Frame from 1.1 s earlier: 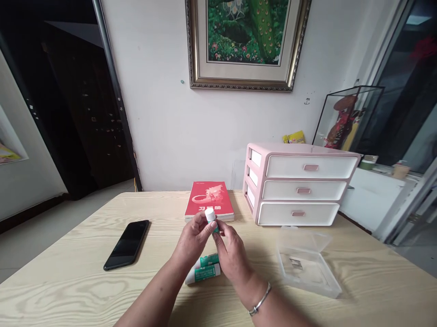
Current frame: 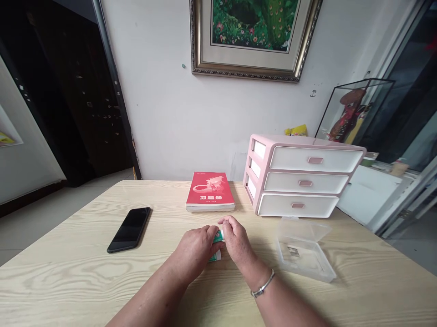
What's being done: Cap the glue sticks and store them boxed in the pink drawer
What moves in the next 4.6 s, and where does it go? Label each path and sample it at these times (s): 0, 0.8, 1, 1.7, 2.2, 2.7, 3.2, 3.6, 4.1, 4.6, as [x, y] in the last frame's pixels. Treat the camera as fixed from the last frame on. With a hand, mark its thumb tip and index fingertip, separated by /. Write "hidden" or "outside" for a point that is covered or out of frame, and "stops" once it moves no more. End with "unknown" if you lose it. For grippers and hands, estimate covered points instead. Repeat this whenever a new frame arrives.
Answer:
green and white glue stick: [216, 236] [213, 243] [207, 236] [202, 223] [204, 225] [205, 224] [207, 222] stops
white glue stick cap: [223, 233] [223, 240] [242, 227] [232, 228] [233, 230] [234, 227] [235, 228] hidden hidden hidden
green and white glue stick: [210, 245] [210, 245] [210, 245] [210, 245] [210, 245] [210, 245] [210, 245] [211, 242] [211, 222] [219, 231]
left hand: [220, 242]/[215, 241] [226, 250]/[217, 257] [215, 235]/[213, 247] [205, 225]/[209, 218] [204, 232]/[209, 217] [195, 229]/[201, 225] [208, 226]/[207, 222] [213, 248]/[209, 247] [216, 223]/[210, 219] [222, 237]/[225, 225]
right hand: [225, 221]/[219, 224] [226, 230]/[221, 237] [245, 218]/[239, 222] [235, 224]/[233, 220] [234, 233]/[230, 224] [237, 229]/[231, 220] [235, 228]/[227, 220] [236, 222]/[228, 220] [233, 214]/[225, 218] [229, 217]/[224, 222]

